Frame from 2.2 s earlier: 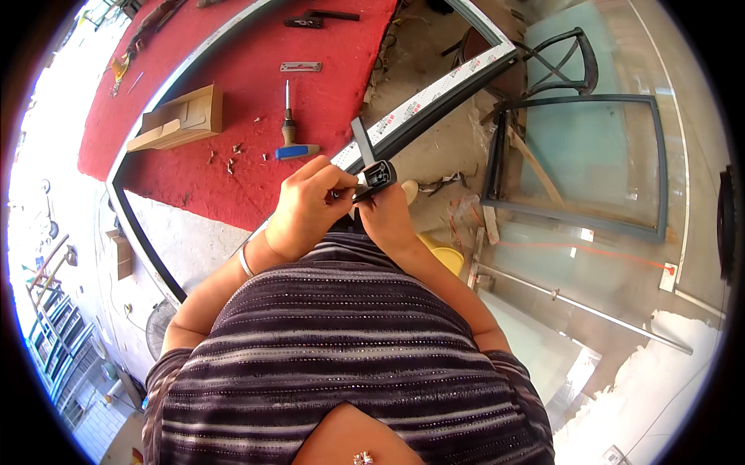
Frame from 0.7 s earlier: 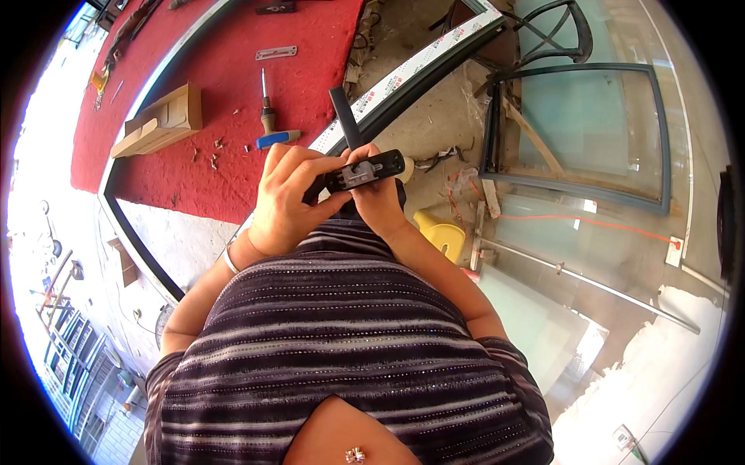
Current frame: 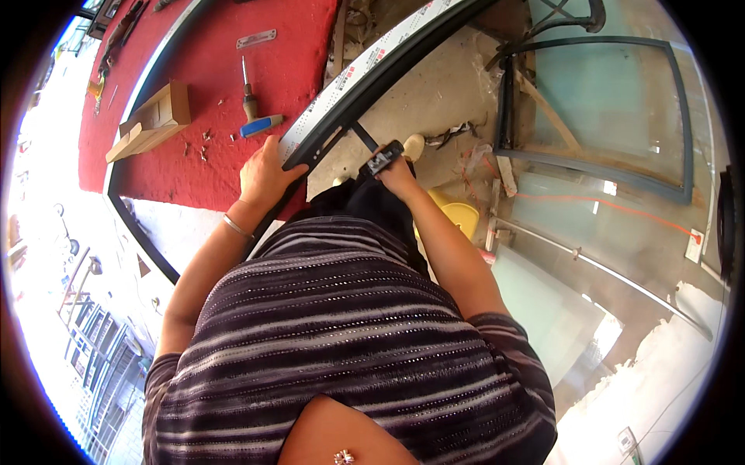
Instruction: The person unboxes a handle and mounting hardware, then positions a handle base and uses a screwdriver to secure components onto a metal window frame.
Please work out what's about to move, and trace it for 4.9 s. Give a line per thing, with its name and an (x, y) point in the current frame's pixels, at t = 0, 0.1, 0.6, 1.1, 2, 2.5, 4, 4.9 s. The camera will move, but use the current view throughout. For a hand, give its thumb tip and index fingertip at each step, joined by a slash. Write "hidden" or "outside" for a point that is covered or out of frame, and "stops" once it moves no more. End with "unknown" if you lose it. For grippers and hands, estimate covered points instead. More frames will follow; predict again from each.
black window handle: (381, 155) (368, 153) (343, 156) (341, 156) (335, 156) (332, 153) (342, 161) (419, 155)
left hand: (303, 164)/(279, 145) (305, 169)/(280, 146) (314, 182)/(290, 163) (313, 182)/(288, 162) (310, 180)/(284, 155) (308, 179)/(280, 150) (310, 183)/(283, 158) (394, 178)/(397, 168)
right hand: (379, 166)/(373, 158) (368, 164)/(362, 157) (337, 159)/(329, 149) (331, 158)/(327, 139) (321, 157)/(316, 142) (321, 155)/(315, 140) (338, 161)/(332, 149) (392, 167)/(403, 156)

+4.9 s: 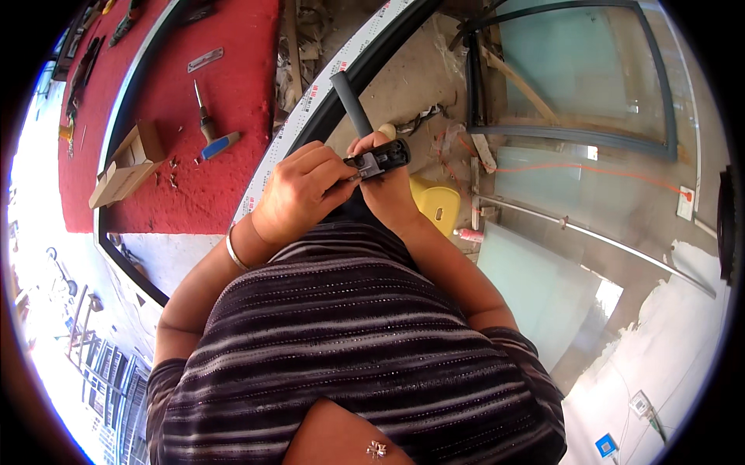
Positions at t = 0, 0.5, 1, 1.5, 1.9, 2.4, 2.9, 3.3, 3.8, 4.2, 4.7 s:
black window handle: (372, 151) (377, 147) (371, 146) (381, 120) (375, 103) (319, 113) (312, 126) (315, 132) (311, 113) (311, 114) (316, 117)
silver slotted mounting plate: (205, 59) (205, 59) (205, 59) (205, 59) (214, 59) (258, 85) (241, 137) (274, 122) (300, 127) (302, 128) (307, 131)
left hand: (348, 180)/(348, 170) (346, 180)/(347, 167) (342, 183)/(344, 168) (195, 81)/(195, 77) (206, 70)/(203, 65) (242, 76)/(249, 84) (224, 126)/(234, 93) (221, 135)/(233, 136) (246, 141)/(254, 147) (256, 142)/(264, 150) (266, 141)/(267, 150)
right hand: (350, 166)/(358, 155) (359, 154)/(363, 143) (346, 157)/(353, 145) (358, 128)/(368, 124) (354, 116)/(364, 112) (318, 140)/(310, 119) (306, 152)/(296, 134) (297, 139)/(297, 125) (303, 131)/(299, 123) (302, 133)/(299, 122) (308, 136)/(303, 124)

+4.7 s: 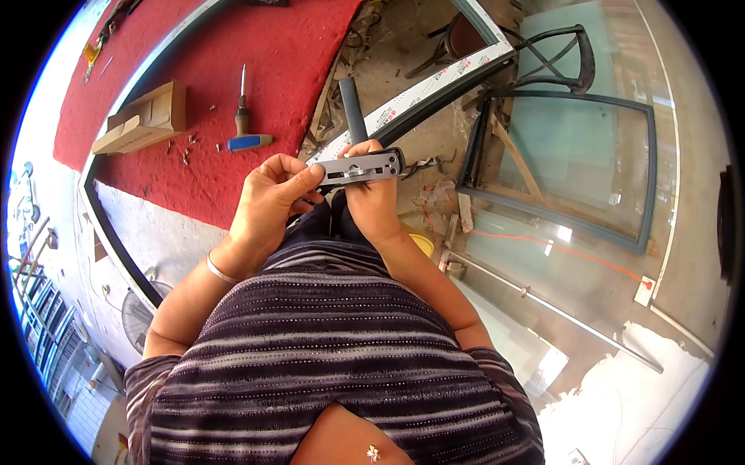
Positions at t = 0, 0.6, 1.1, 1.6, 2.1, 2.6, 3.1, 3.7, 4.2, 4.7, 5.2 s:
black window handle: (360, 155) (362, 158) (371, 164) (369, 165) (371, 168) (360, 165) (351, 172) (346, 176) (337, 164) (331, 170) (328, 169)
silver slotted mounting plate: (355, 169) (361, 172) (372, 181) (369, 180) (374, 181) (364, 180) (350, 188) (342, 193) (332, 178) (325, 185) (320, 184)
left hand: (316, 164)/(310, 171) (332, 187)/(324, 156) (341, 197)/(337, 174) (339, 195)/(334, 171) (341, 202)/(340, 162) (331, 181)/(336, 186) (320, 187)/(318, 171) (304, 178)/(310, 171) (295, 188)/(299, 164) (307, 196)/(293, 147) (300, 187)/(283, 149)
right hand: (346, 168)/(348, 158) (344, 175)/(350, 163) (353, 178)/(359, 167) (349, 178)/(354, 169) (348, 180)/(358, 168) (341, 181)/(347, 162) (368, 180)/(349, 157) (354, 189)/(341, 163) (357, 171)/(339, 151) (345, 179)/(329, 160) (336, 179)/(321, 160)

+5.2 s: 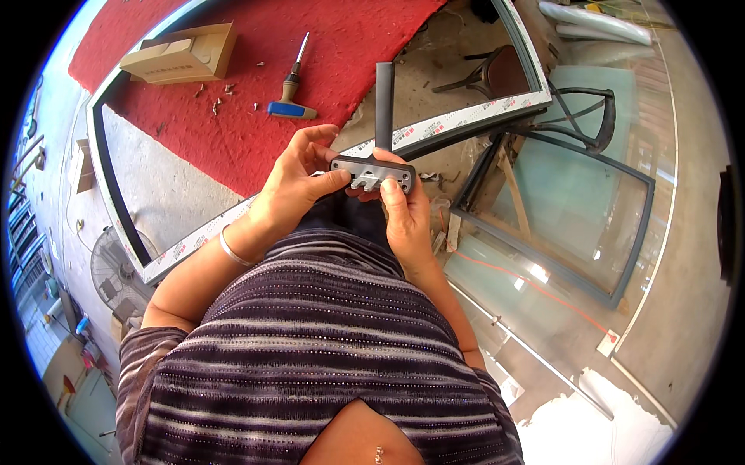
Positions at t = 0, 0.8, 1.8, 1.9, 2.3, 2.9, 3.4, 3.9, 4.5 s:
black window handle: (380, 163) (391, 154) (433, 157) (450, 181) (430, 219) (440, 146) (328, 36) (327, 36) (335, 36)
silver slotted mounting plate: (371, 176) (387, 164) (430, 168) (449, 192) (430, 227) (446, 159) (329, 42) (326, 41) (334, 41)
left hand: (347, 173)/(334, 129) (315, 179)/(357, 157) (274, 164)/(289, 141) (275, 168)/(290, 146) (301, 166)/(318, 142) (275, 179)/(274, 152) (209, 213)/(202, 192) (211, 178)/(205, 157) (226, 164)/(222, 142)
right hand: (390, 175)/(375, 152) (411, 164)/(392, 145) (460, 171)/(441, 148) (472, 192)/(455, 173) (446, 224)/(430, 212) (455, 149)/(428, 129) (344, 38)/(330, 40) (351, 36)/(330, 45) (401, 69)/(389, 72)

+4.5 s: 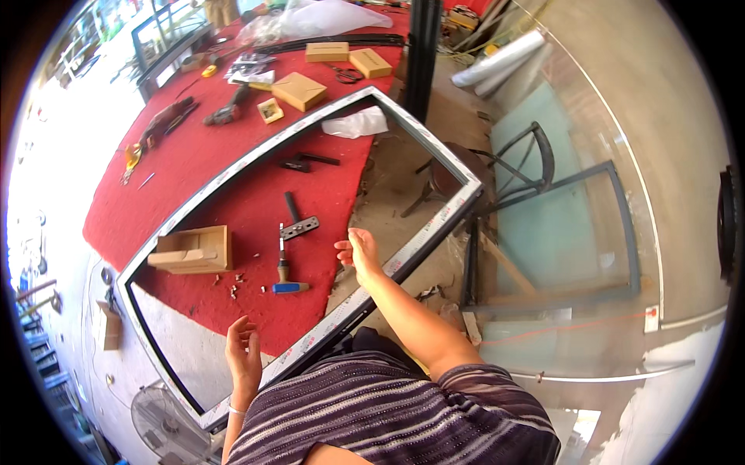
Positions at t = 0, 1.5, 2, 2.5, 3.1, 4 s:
long thin black rod: hidden (345, 50) (345, 50) (345, 50) (331, 53) (377, 39)
left hand: (253, 332)/(246, 316) (429, 144)/(418, 121) (426, 137)/(414, 117) (425, 145)/(413, 125) (427, 147)/(414, 133) (427, 139)/(416, 123)
right hand: (354, 226)/(349, 230) (503, 161)/(500, 162) (441, 66)/(439, 65) (408, 52)/(406, 49) (393, 51)/(399, 53) (447, 40)/(443, 42)

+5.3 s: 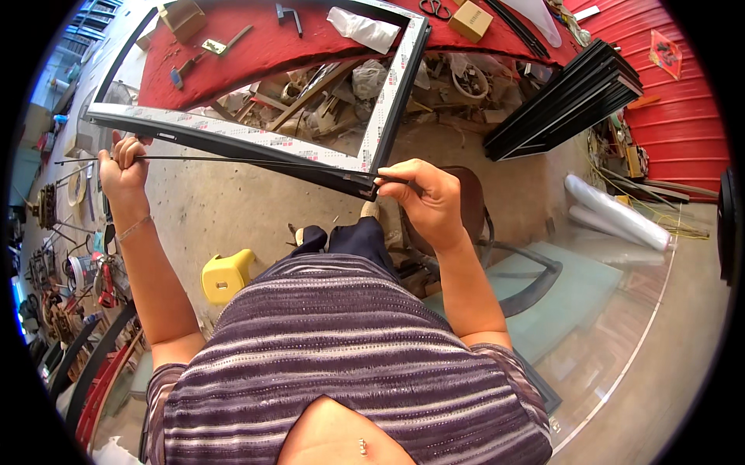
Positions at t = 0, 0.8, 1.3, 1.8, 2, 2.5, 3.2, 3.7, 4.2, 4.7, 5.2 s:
long thin black rod: (227, 160) (229, 133) (249, 86) (479, 192) (498, 226) (485, 231) (496, 238) (509, 224) (516, 217) stops
metal window frame with white protective film: (250, 52) (250, 52) (250, 52) (250, 52) (250, 52) (253, 70) (250, 50) (248, 37) stops
left hand: (99, 149)/(116, 129) (122, 149)/(137, 142) (370, 159)/(381, 135) (271, 173)/(276, 177) (267, 155)/(278, 172) (271, 150)/(296, 165) (279, 146)/(294, 145) (271, 132)/(290, 132) (272, 130)/(291, 131) (274, 130)/(293, 131) (279, 132)/(294, 130)
right hand: (382, 186)/(384, 171) (429, 163)/(442, 144) (254, 140)/(250, 104) (470, 193)/(464, 185) (472, 220)/(470, 214) (460, 224)/(460, 219) (468, 221)/(471, 220) (482, 211)/(491, 219) (487, 205)/(500, 215) stops

